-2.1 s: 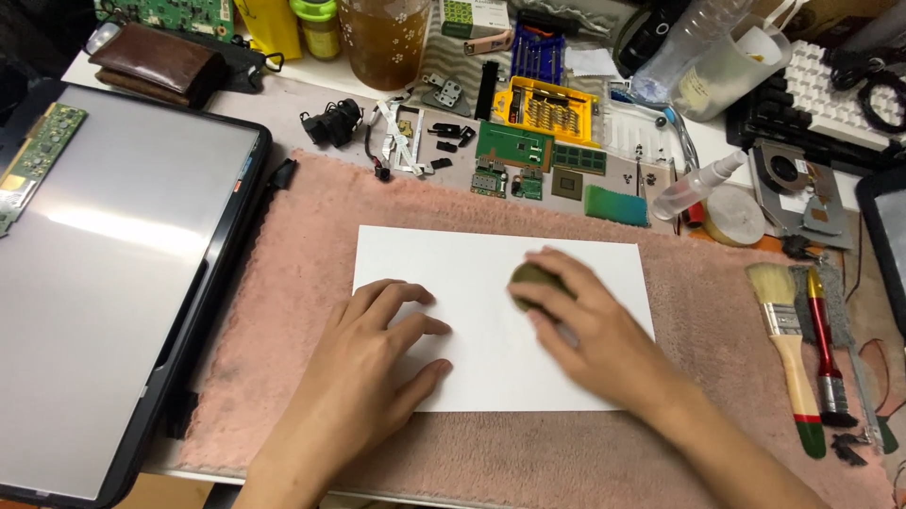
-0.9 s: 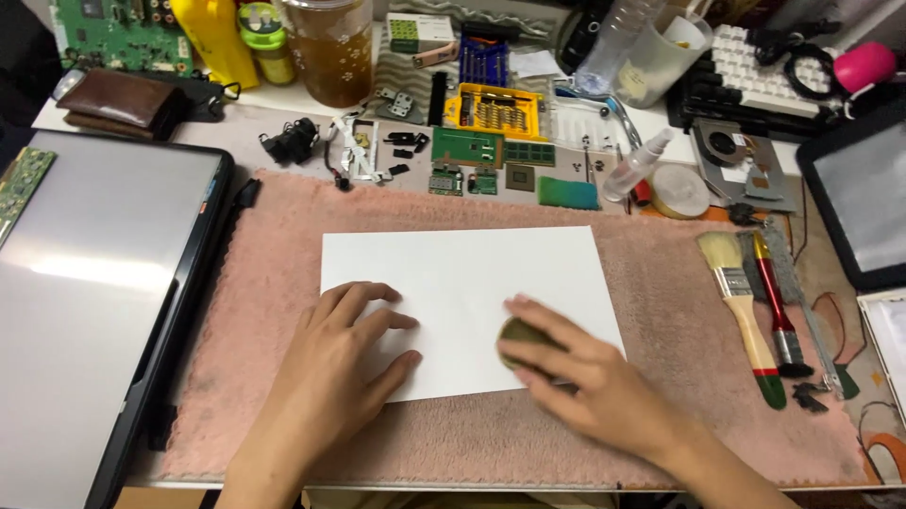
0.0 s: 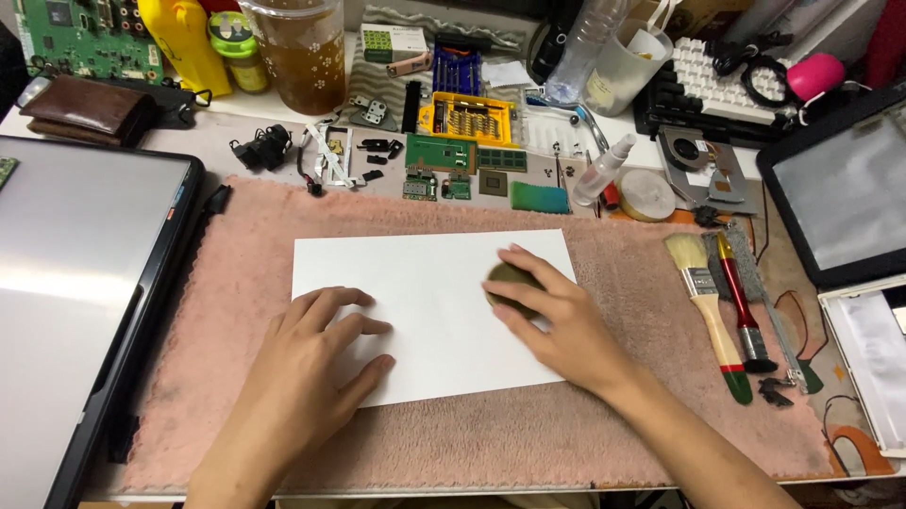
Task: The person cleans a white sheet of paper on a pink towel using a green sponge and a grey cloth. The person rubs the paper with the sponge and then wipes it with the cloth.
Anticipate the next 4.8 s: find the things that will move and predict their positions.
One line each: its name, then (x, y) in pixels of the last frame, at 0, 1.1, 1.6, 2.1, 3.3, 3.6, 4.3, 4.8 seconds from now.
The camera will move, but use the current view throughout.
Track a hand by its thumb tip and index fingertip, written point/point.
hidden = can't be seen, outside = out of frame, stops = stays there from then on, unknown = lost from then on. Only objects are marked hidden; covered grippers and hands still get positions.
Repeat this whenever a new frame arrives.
round olive-green sponge: (514, 290) (517, 273) (553, 288) (537, 334) (610, 342) (594, 318) (307, 425) (506, 381)
left hand: (386, 363)/(384, 336) (382, 363)/(381, 337) (383, 361)/(385, 335) (383, 360)/(384, 334) (258, 344)/(254, 345) (256, 360)/(242, 369) (287, 365)/(271, 364) (289, 366)/(260, 377)
right hand: (499, 312)/(483, 287) (503, 294)/(487, 278) (520, 331)/(505, 301) (529, 365)/(508, 333) (619, 362)/(601, 342) (607, 314)/(582, 289) (293, 438)/(284, 430) (504, 386)/(477, 383)

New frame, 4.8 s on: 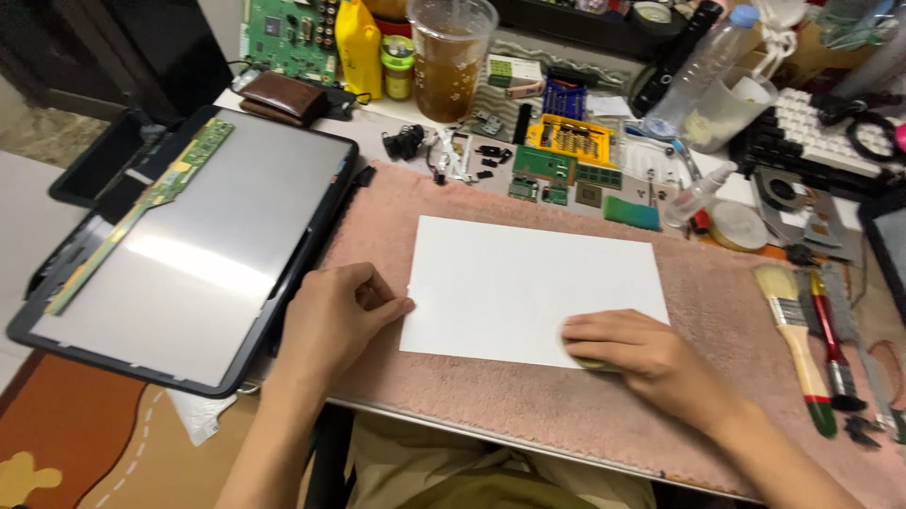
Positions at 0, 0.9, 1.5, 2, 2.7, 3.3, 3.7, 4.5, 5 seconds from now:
round olive-green sponge: (592, 353) (432, 307) (666, 320) (464, 281) (653, 311) (434, 270) (640, 294) (435, 253) (654, 272)
left hand: (408, 307)/(384, 311) (411, 327)/(375, 337) (408, 329)/(382, 338) (419, 301)/(390, 315) (418, 304)/(394, 315) (422, 288)/(396, 291) (417, 291)/(387, 303) (426, 272)/(399, 273) (419, 276)/(388, 287)
right hand: (589, 358)/(565, 352) (428, 301)/(408, 300) (661, 341)/(645, 319) (475, 276)/(444, 281) (663, 328)/(633, 306) (429, 273)/(414, 264) (639, 304)/(615, 286) (439, 254)/(413, 243) (673, 277)/(634, 262)

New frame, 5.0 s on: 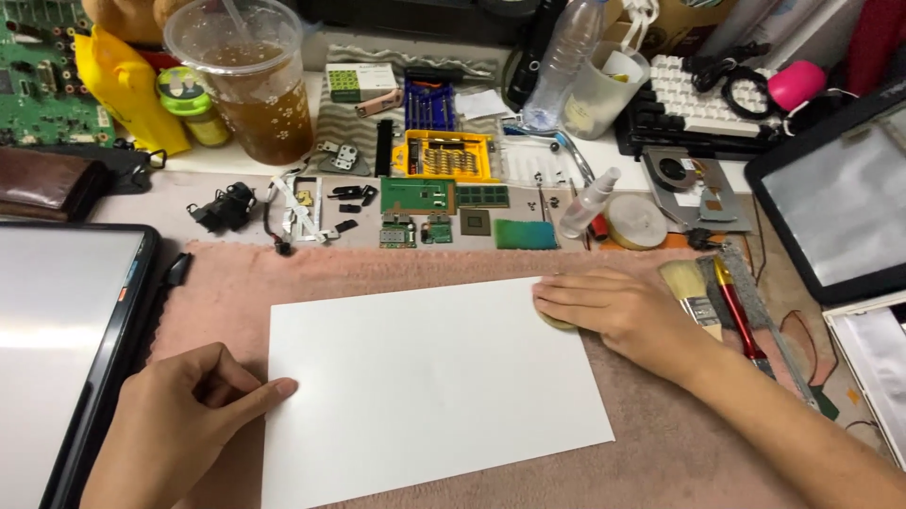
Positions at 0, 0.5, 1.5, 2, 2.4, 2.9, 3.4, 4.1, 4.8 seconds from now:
round olive-green sponge: (561, 308) (617, 272) (615, 405) (605, 445) (692, 425) (608, 410) (395, 358) (316, 350) (302, 345)
left hand: (288, 386)/(245, 417) (417, 394)/(416, 384) (537, 399)/(514, 332) (535, 397)/(514, 335) (548, 391)/(545, 363) (463, 428)/(460, 426) (227, 439)/(228, 427) (278, 466)/(271, 447) (289, 463)/(283, 449)
right hand: (582, 308)/(537, 304) (620, 278)/(603, 248) (636, 427)/(587, 393) (647, 469)/(580, 434) (715, 431)/(668, 391) (607, 467)/(614, 348) (374, 424)/(390, 295) (307, 389)/(287, 341) (293, 380)/(263, 340)

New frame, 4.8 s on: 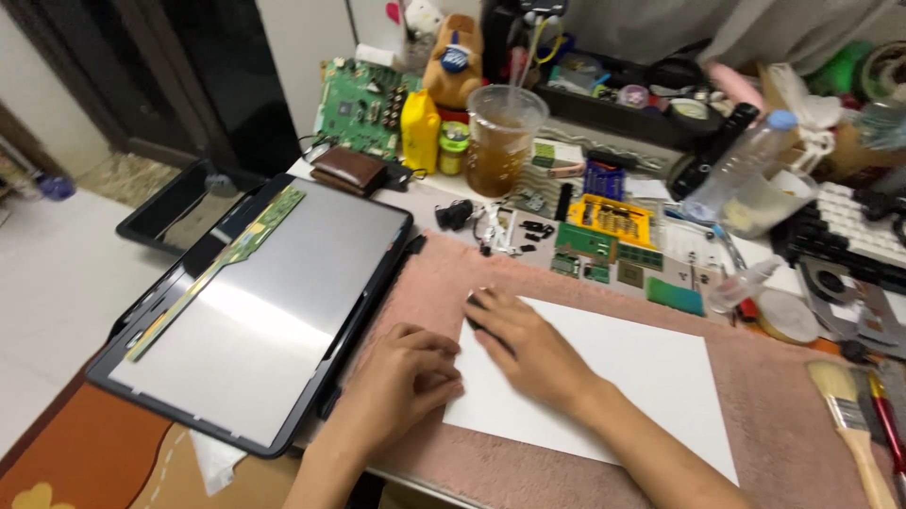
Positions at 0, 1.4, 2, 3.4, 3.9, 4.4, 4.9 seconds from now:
round olive-green sponge: (487, 315) (483, 351) (501, 364) (508, 368) (498, 348) (498, 339) (501, 312)
left hand: (465, 391)/(460, 381) (463, 391)/(449, 299) (459, 395)/(459, 297) (446, 353)/(466, 333) (464, 405)/(464, 328) stops
right hand: (476, 337)/(460, 304) (467, 380)/(450, 351) (497, 393)/(473, 364) (496, 396)/(479, 371) (486, 374)/(472, 345) (482, 365)/(471, 326) (486, 334)/(475, 301)

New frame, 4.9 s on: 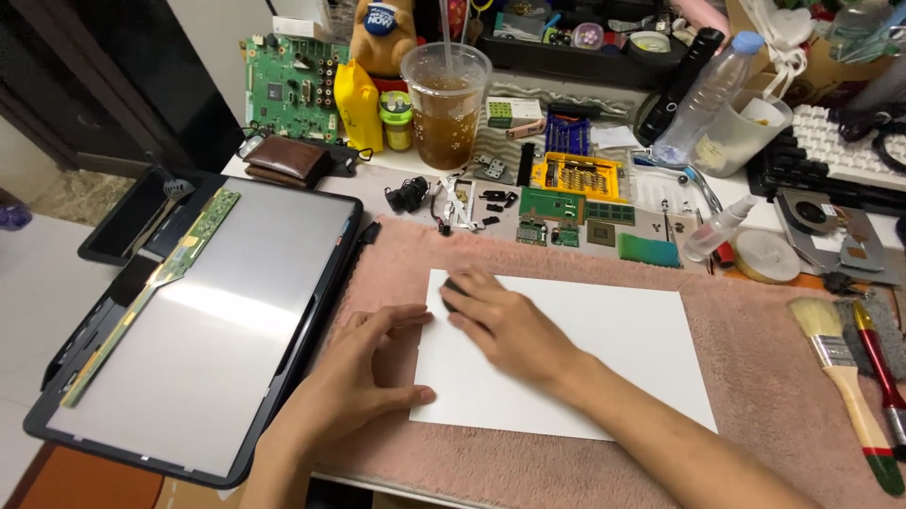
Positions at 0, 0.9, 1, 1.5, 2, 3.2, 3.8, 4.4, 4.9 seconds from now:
round olive-green sponge: (464, 296) (483, 310) (480, 309) (485, 303) (490, 328) (543, 373) (519, 309) (522, 312) (539, 332)
left hand: (430, 398)/(429, 314) (427, 400)/(427, 319) (427, 400)/(427, 319) (428, 400)/(428, 320) (428, 398)/(432, 324) (427, 398)/(433, 325) (432, 401)/(452, 363) (444, 355)/(441, 353) (443, 344)/(435, 343)
right hand: (450, 321)/(436, 287) (468, 337)/(468, 308) (461, 331)/(464, 308) (464, 320)/(471, 310) (469, 352)/(477, 340) (529, 399)/(539, 389) (508, 332)/(508, 323) (507, 329)/(504, 323) (523, 357)/(520, 336)

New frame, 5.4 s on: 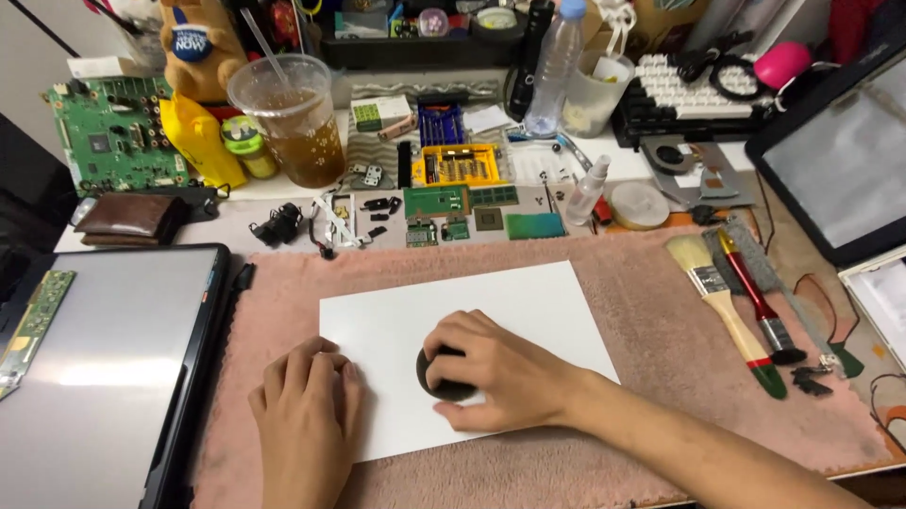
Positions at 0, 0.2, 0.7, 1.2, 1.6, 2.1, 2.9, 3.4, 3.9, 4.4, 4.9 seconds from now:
round olive-green sponge: (447, 370) (474, 398) (505, 404) (508, 379) (469, 339) (479, 317) (520, 299) (512, 294) (513, 351) (559, 413) (572, 269)
left hand: (351, 375)/(343, 375) (355, 377)/(347, 375) (358, 377)/(347, 374) (358, 376)/(347, 373) (358, 378)/(352, 362) (360, 382)/(360, 345) (448, 413)/(470, 390) (480, 416)/(489, 402) (484, 411)/(490, 394) stops
right hand: (438, 411)/(439, 386) (472, 440)/(475, 421) (494, 437)/(506, 431) (498, 413)/(507, 406) (456, 367)/(466, 357) (467, 343)/(472, 337) (525, 328)/(515, 310) (512, 324)/(500, 301) (533, 392)/(500, 357) (584, 462)/(550, 419) (599, 242)/(594, 238)

